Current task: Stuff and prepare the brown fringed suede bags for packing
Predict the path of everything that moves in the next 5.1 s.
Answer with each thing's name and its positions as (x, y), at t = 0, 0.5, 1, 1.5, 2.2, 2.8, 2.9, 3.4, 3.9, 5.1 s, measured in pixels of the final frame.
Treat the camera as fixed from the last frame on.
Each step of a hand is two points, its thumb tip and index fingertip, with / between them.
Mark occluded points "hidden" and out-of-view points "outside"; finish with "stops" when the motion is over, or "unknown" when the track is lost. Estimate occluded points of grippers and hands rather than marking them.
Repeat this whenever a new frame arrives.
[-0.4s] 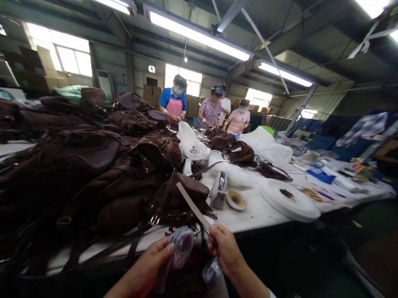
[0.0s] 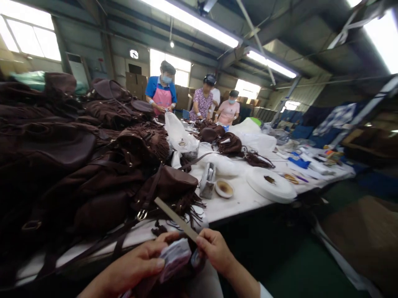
coiled strap in white wrapping: (175, 258) (175, 248) (174, 239) (174, 232) (179, 244) (174, 244) (176, 246) (181, 270) (182, 269) (180, 279)
tan paper strip: (177, 219) (168, 230) (200, 209) (187, 241) (172, 236) (191, 277) (194, 280) (181, 256) (184, 253) (181, 281)
right hand: (195, 238)/(199, 248) (194, 241)/(191, 245) (196, 212)/(190, 216) (188, 245)/(193, 257) (182, 250)/(179, 248) (186, 269)/(186, 263) (190, 277)/(186, 267) (181, 266)/(176, 270) (181, 265)/(181, 270) (180, 267)/(182, 277)

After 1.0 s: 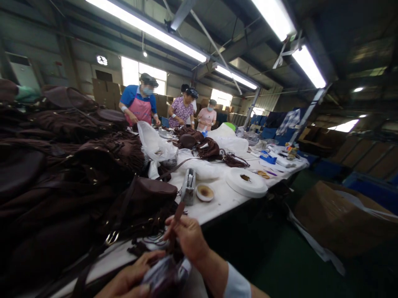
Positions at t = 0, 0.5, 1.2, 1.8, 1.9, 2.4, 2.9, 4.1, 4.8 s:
coiled strap in white wrapping: (149, 258) (149, 250) (156, 262) (149, 263) (151, 265) (158, 291) (159, 290) outside (154, 296)
tan paper strip: (177, 219) (166, 257) (148, 255) (168, 297) outside (158, 276) (162, 271) outside hidden
right hand: (171, 222)/(167, 227) (167, 261)/(173, 273) (159, 267)/(157, 267) (162, 289)/(164, 282) (167, 296)/(163, 287) (158, 287)/(152, 293) (158, 286)/(158, 292) (157, 289)/outside (158, 297)/outside

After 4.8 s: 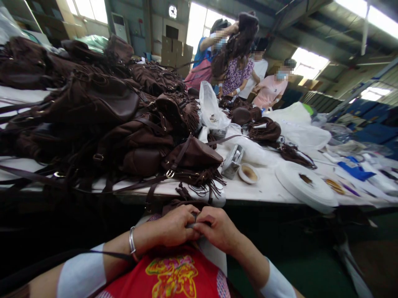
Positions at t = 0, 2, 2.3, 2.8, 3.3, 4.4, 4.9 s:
coiled strap in white wrapping: (194, 223) (202, 223) (200, 222) (197, 224) (196, 218) (200, 205) (200, 201)
tan paper strip: hidden (199, 223) (199, 222) (198, 226) hidden (197, 206) (196, 202)
left hand: (200, 237)/(201, 235) (202, 233)/(194, 237) (202, 230)/(194, 234) (198, 235)/(197, 237) (200, 227)/(191, 235) (198, 207)/(192, 217) (200, 205)/(194, 213)
right hand: (197, 226)/(198, 230) (237, 176)/(240, 181) (227, 188)/(225, 187) (202, 221)/(198, 225) (201, 222)/(199, 228) (249, 168)/(247, 167) (238, 152)/(236, 158)

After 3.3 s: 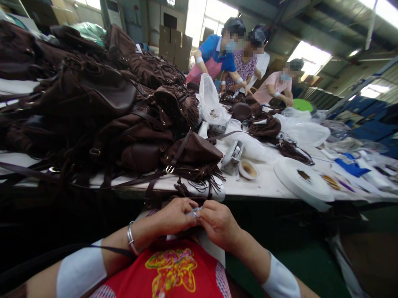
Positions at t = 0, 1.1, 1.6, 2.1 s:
coiled strap in white wrapping: (195, 213) (199, 201) (199, 197) (200, 197)
left hand: (200, 222)/(190, 230) (197, 203)/(192, 212) stops
right hand: (200, 217)/(199, 223) (249, 164)/(247, 163) (237, 148)/(236, 154) (232, 165)/(232, 166)

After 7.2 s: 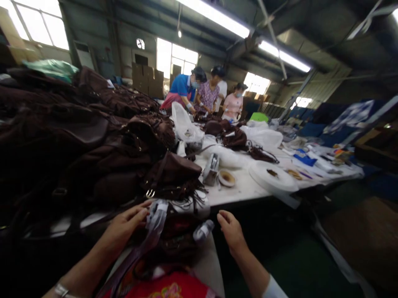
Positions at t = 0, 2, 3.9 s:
brown fringed suede bag: (174, 244) (172, 225) (169, 240)
coiled strap in white wrapping: (157, 217) (125, 217) (206, 261)
left hand: (148, 212)/(151, 215) (141, 232)/(140, 224) (177, 284)/(200, 233)
right hand: (214, 217)/(215, 217) (200, 237)/(196, 223) unknown

